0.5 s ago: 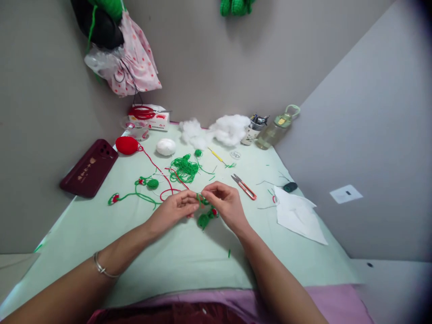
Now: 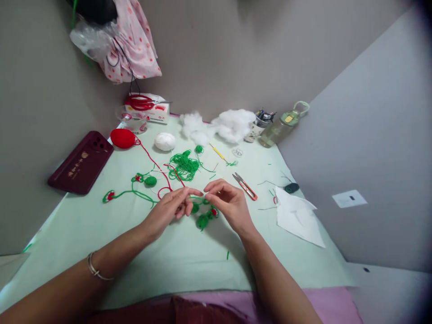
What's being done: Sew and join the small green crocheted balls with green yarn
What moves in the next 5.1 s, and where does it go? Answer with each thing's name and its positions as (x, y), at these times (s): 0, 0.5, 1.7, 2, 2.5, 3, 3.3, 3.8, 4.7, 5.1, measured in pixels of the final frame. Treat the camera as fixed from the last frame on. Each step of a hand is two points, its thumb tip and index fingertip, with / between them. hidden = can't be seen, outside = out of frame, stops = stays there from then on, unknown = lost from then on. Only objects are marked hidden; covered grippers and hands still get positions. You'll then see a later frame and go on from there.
joined green crocheted balls: (203, 213) (214, 212) (207, 211) (210, 212) (205, 197) (193, 195) (195, 201) (193, 199) (188, 200) (187, 200)
left hand: (193, 190)/(202, 200) (199, 206)/(199, 207) (199, 203)/(200, 196) (208, 204)/(202, 202) (201, 185)/(201, 187) (200, 186)/(198, 188) (197, 187)/(196, 193) stops
right hand: (205, 196)/(210, 199) (233, 177)/(233, 185) (215, 202)/(214, 206) (209, 200)/(209, 205) (207, 185)/(206, 189) (202, 184)/(203, 188) (202, 182)/(203, 188) (208, 183)/(209, 184) (204, 185)/(206, 187) (203, 186)/(204, 187)

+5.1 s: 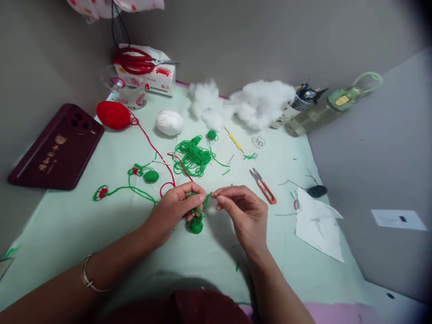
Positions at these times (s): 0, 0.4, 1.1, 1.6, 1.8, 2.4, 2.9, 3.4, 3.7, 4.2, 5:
joined green crocheted balls: (196, 214) (195, 213) (194, 212) (195, 213) (196, 214) (200, 223) (199, 215) (203, 212) (201, 209) (202, 213) (206, 227)
metal sewing needle: (214, 198) (214, 198) (214, 198) (213, 198) (213, 198) (211, 201) (213, 200) (215, 196) (211, 197) (212, 199) (223, 207)
left hand: (207, 194)/(204, 200) (208, 194)/(204, 200) (207, 195)/(203, 200) (206, 191)/(204, 200) (206, 191)/(203, 199) (211, 196)/(207, 200) (210, 196)/(203, 200) (210, 195)/(212, 196) (205, 191)/(203, 191) (211, 198)/(208, 200) (216, 211)/(210, 215)
right hand: (217, 197)/(219, 198) (218, 199)/(219, 200) (219, 200)/(218, 203) (219, 202)/(216, 205) (220, 204)/(216, 206) (217, 203)/(214, 204) (219, 199)/(219, 207) (219, 194)/(218, 199) (216, 198)/(213, 202) (215, 197)/(213, 195) (232, 190)/(230, 195)

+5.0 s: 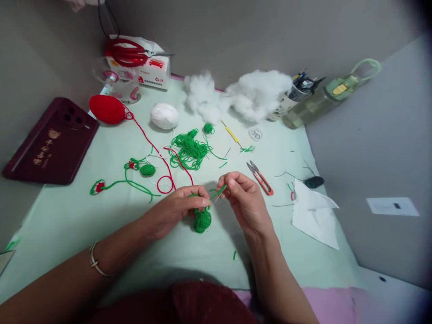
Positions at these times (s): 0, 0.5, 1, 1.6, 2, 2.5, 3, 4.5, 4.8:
joined green crocheted balls: (202, 217) (204, 220) (201, 192) (204, 196) stops
metal sewing needle: (218, 197) (229, 194) (229, 188) (224, 186) (224, 185) (219, 182) (224, 180) (216, 192) (214, 189)
left hand: (212, 201)/(206, 205) (214, 203)/(209, 209) (204, 183)/(206, 181) (209, 190)/(208, 185) (211, 193)/(209, 186) (209, 194)/(211, 184) (208, 193)/(209, 179) (207, 190)/(208, 185) (206, 189)/(207, 185)
right hand: (226, 179)/(225, 186) (232, 176)/(230, 184) (237, 173)/(236, 177) (233, 179)/(234, 183) (232, 180)/(233, 183) (223, 178)/(223, 184) (219, 179)/(219, 188) (222, 195)/(212, 188) (216, 195)/(210, 189)

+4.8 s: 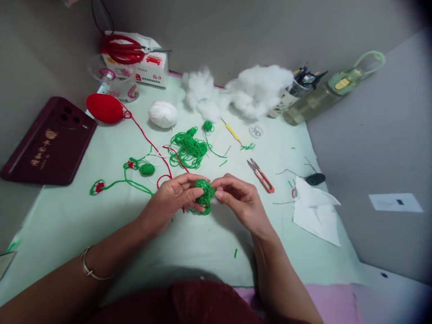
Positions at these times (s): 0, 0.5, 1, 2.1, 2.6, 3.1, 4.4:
joined green crocheted balls: (204, 194) (206, 197) (202, 198) (203, 211) (205, 202) (201, 195) (202, 198)
metal sewing needle: (214, 188) (214, 189) (220, 188) (235, 174) (237, 173) (211, 188) (211, 192)
left hand: (206, 188)/(207, 184) (209, 191)/(211, 188) (206, 188)/(208, 187) (212, 195)/(211, 200) (210, 195)/(210, 190) (203, 186)/(201, 179) (206, 190)/(203, 183)
right hand: (216, 194)/(210, 188) (216, 195)/(212, 191) (223, 181)/(216, 177) (231, 180)/(229, 182) (236, 178)/(233, 182) (220, 194)/(213, 190) (218, 196)/(210, 197)

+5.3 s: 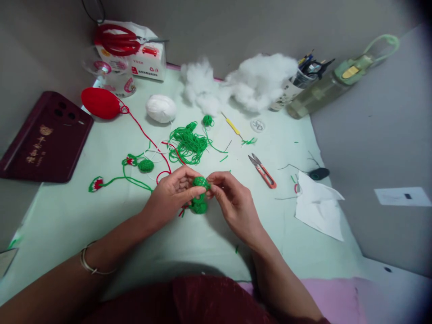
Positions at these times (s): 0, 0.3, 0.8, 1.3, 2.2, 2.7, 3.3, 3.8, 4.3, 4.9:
joined green crocheted balls: (200, 194) (201, 201) (204, 209) (206, 204) (201, 192) (201, 194) (202, 196) (201, 194) (202, 203) (207, 210)
metal sewing needle: (209, 183) (209, 187) (226, 177) (238, 164) (206, 185) (207, 190) (210, 191) (209, 187) (206, 188) (224, 180)
left hand: (206, 188)/(201, 182) (210, 197)/(207, 189) (215, 205)/(212, 201) (211, 196)/(211, 192) (203, 185)/(203, 176) (204, 193)/(204, 182) (205, 193)/(205, 185) (206, 191)/(204, 182) (210, 198)/(206, 190) (212, 203)/(214, 196)
right hand: (212, 187)/(208, 183) (212, 190)/(209, 193) (223, 175)/(223, 184) (231, 172)/(231, 175) (217, 192)/(208, 192) (217, 194)/(209, 198) (213, 193)/(207, 195) (208, 189)/(209, 192) (210, 189)/(208, 191) (219, 178)/(221, 185)

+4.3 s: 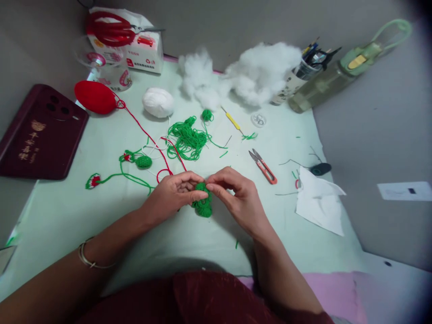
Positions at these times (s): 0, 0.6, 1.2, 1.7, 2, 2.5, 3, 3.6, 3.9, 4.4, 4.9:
joined green crocheted balls: (202, 199) (207, 207) (207, 200) (206, 208) (205, 210) (206, 204) (201, 197) (202, 200) (201, 195) (201, 180) (213, 191)
orange thread snips: (263, 167) (263, 167) (263, 167) (263, 167) (263, 167) (260, 161) (222, 186) (218, 188) (227, 177) (264, 158) (264, 158)
metal sewing needle: (206, 184) (224, 176) (224, 166) stops
left hand: (209, 194)/(205, 186) (212, 199)/(214, 192) (213, 193)/(206, 182) (211, 192)/(205, 190) (209, 190)/(200, 187) (208, 188)/(200, 183) (206, 185)/(195, 179) (208, 192)/(195, 183) (207, 189)/(197, 181) (196, 165)/(201, 170) (208, 190)/(210, 186)
right hand: (210, 185)/(207, 187) (218, 174)/(220, 181) (221, 166)/(224, 175) (229, 160)/(231, 169) (245, 155)/(245, 162) (264, 164)/(260, 165) (216, 193)/(215, 193) (209, 192)/(209, 196) (222, 175)/(221, 180) (210, 193)/(209, 180) (224, 177)/(225, 187)

